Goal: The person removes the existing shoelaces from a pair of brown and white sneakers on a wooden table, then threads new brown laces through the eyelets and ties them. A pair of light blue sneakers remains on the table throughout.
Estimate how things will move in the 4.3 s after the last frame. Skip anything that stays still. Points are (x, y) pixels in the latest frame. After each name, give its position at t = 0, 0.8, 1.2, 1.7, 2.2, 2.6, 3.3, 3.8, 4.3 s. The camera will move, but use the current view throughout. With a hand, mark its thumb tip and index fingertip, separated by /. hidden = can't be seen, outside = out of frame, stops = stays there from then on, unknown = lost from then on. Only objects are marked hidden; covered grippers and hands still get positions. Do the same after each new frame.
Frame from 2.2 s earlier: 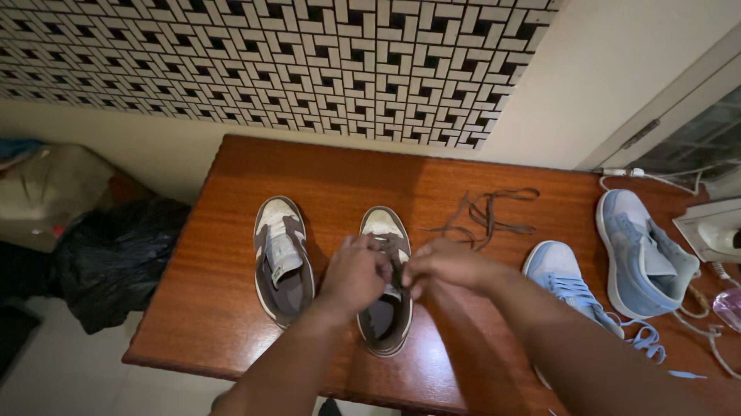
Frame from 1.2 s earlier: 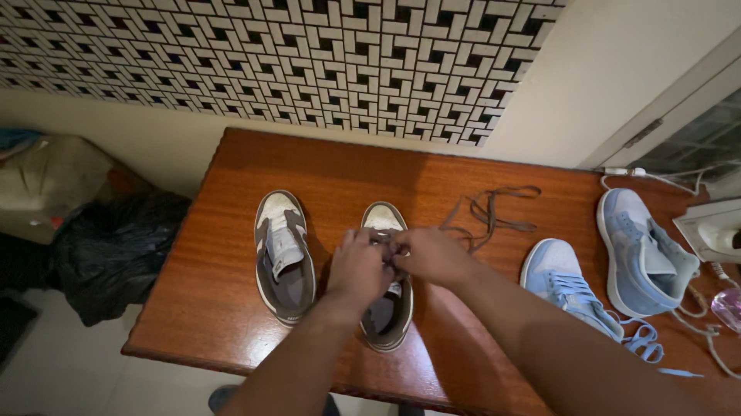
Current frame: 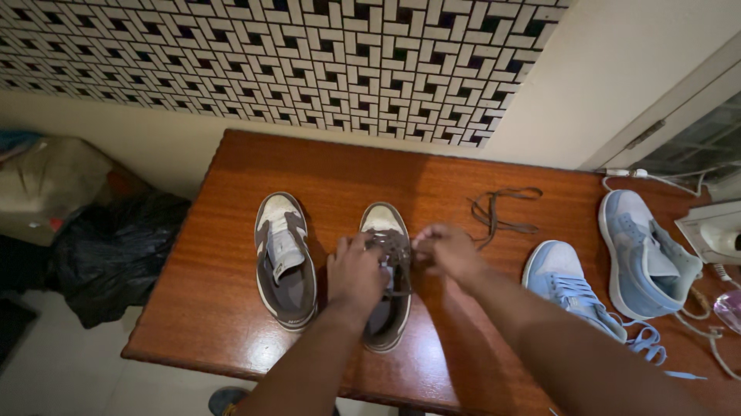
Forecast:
brown shoelace: (396, 252) (396, 252) (386, 251) (395, 250) (400, 250) (388, 245) (384, 243) (376, 246) (377, 243)
left hand: (382, 278)/(382, 257) (386, 274)/(380, 257) (376, 267)/(377, 256) (368, 266)/(374, 259) (368, 266)/(372, 261) (368, 266)/(370, 259) (364, 263)/(367, 259) (353, 258)/(358, 250) (359, 273)/(362, 264)
right hand: (416, 244)/(416, 247) (421, 243)/(406, 225) (392, 254)/(397, 254) (422, 230)/(420, 207) (438, 222)/(443, 221) (403, 253)/(405, 250) (400, 256)/(403, 245) (386, 270)/(401, 264) (388, 268)/(407, 266)

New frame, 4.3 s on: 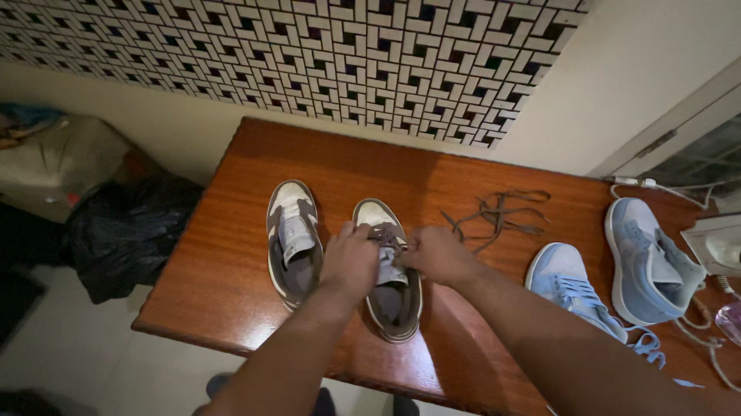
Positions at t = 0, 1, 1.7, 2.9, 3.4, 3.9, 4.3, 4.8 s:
left hand: (369, 267)/(372, 258) (369, 254)/(376, 248) (314, 224)/(317, 221) (325, 226)/(334, 218) (374, 262)/(363, 245) (366, 262)/(374, 245) (372, 263)/(373, 255) (379, 267)/(387, 250)
right hand: (398, 263)/(417, 262) (402, 261)/(417, 260) (402, 258)/(416, 260) (405, 261)/(418, 265) (388, 252)/(386, 240) (396, 239)/(396, 242) (404, 249)/(403, 255) (396, 240)/(401, 241)

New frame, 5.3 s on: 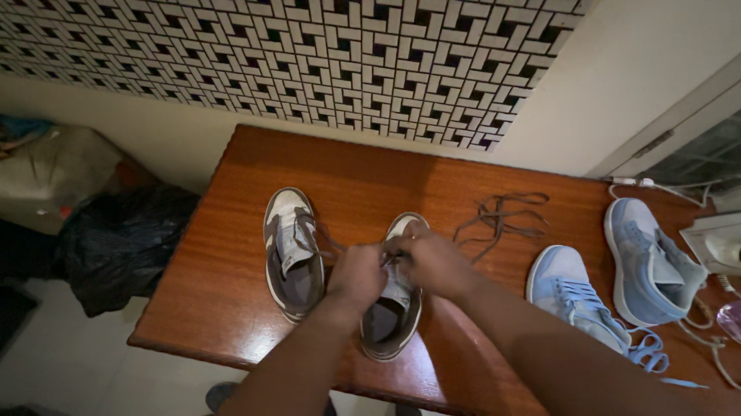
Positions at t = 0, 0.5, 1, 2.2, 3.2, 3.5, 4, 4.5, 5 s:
brown shoelace: (394, 248) (395, 251) (390, 254) (393, 246) (385, 244) (413, 250) (387, 246) (427, 254) (401, 243)
left hand: (379, 269)/(383, 259) (375, 269)/(382, 261) (378, 265)/(381, 257) (377, 266)/(383, 251) (378, 264)/(382, 248) (375, 263)/(378, 253) (373, 264)/(377, 250) (373, 264)/(368, 247) (386, 250)/(388, 250)
right hand: (404, 262)/(386, 250) (404, 266)/(404, 263) (391, 277)/(391, 261) (409, 258)/(407, 255) (390, 265)/(394, 262) (457, 235)/(458, 228) (391, 264)/(394, 258) (471, 212)/(490, 203) (404, 272)/(415, 246)

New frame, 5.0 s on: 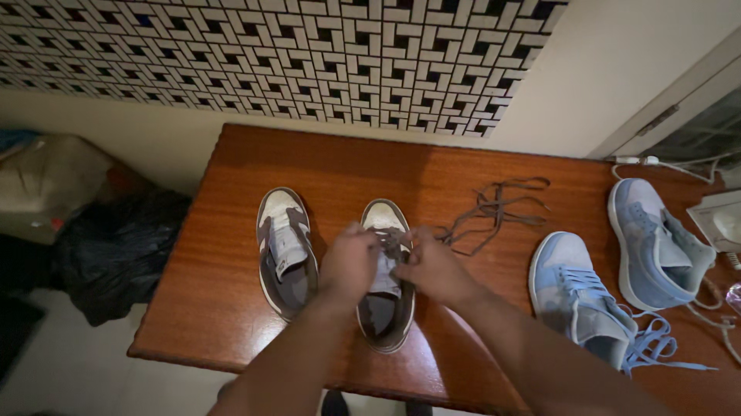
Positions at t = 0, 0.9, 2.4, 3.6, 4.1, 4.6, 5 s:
left hand: (375, 250)/(378, 249) (329, 232)/(330, 216) (370, 251)/(379, 242) (306, 228)/(293, 213) (373, 257)/(364, 244) (376, 260)/(375, 233) (372, 262)/(376, 232)
right hand: (395, 272)/(405, 243) (393, 270)/(405, 267) (393, 271)/(407, 267) (389, 266)/(406, 275) (413, 240)/(420, 230) (383, 238)/(387, 233) (386, 235)/(392, 230)

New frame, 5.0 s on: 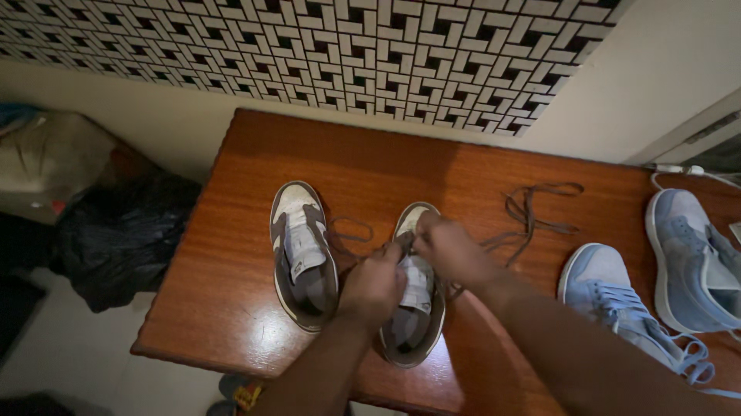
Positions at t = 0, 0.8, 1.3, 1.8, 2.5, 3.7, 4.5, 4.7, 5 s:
brown shoelace: (411, 242) (416, 243) (433, 246) (410, 250) (413, 245) (458, 242) (426, 250) (422, 249) (404, 246)
left hand: (401, 269)/(406, 237) (399, 268)/(401, 245) (399, 272)/(403, 251) (399, 267)/(400, 248) (397, 268)/(395, 246) (384, 268)/(392, 244) (408, 259)/(416, 248) (401, 264)/(404, 259) (360, 240)/(372, 247)
right hand: (415, 240)/(422, 234) (417, 260)/(419, 247) (452, 239)/(461, 234) (412, 258)/(407, 248) (413, 265)/(411, 247) (409, 257)/(411, 254) (420, 267)/(427, 241) (425, 270)/(429, 250) (424, 268)/(436, 235)

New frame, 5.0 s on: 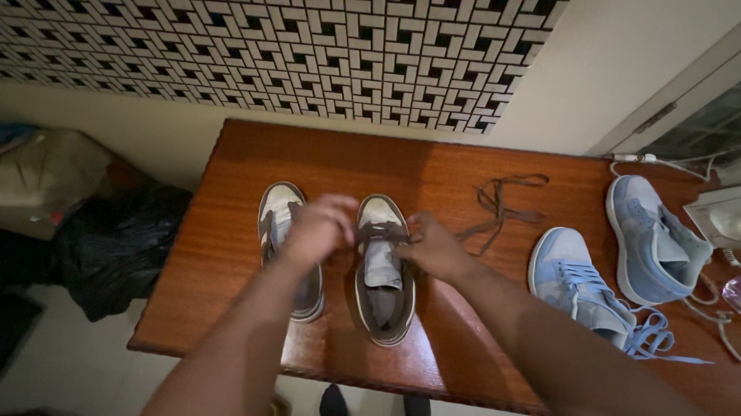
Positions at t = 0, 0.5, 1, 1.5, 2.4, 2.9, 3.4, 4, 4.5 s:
brown and white sneaker: (384, 269) (384, 267) (380, 267) (380, 269) (384, 266) (397, 258) stops
brown shoelace: (377, 231) (358, 219) (372, 225) (341, 236) (367, 229) (350, 244) (403, 220) (440, 240) (457, 246)
left hand: (337, 228)/(347, 233) (307, 201)/(300, 174) (363, 248)/(357, 230) (294, 240)/(298, 247) (353, 241)/(360, 238) (321, 212)/(309, 210) (383, 246)/(380, 231) (369, 249)/(378, 218) (370, 253)/(381, 219)
right hand: (399, 253)/(410, 224) (401, 246)/(403, 234) (392, 253)/(393, 234) (390, 254)/(387, 229) (395, 253)/(389, 227) (412, 245)/(412, 230) (418, 227)/(421, 227) (473, 194)/(473, 200) (666, 127)/(635, 137)

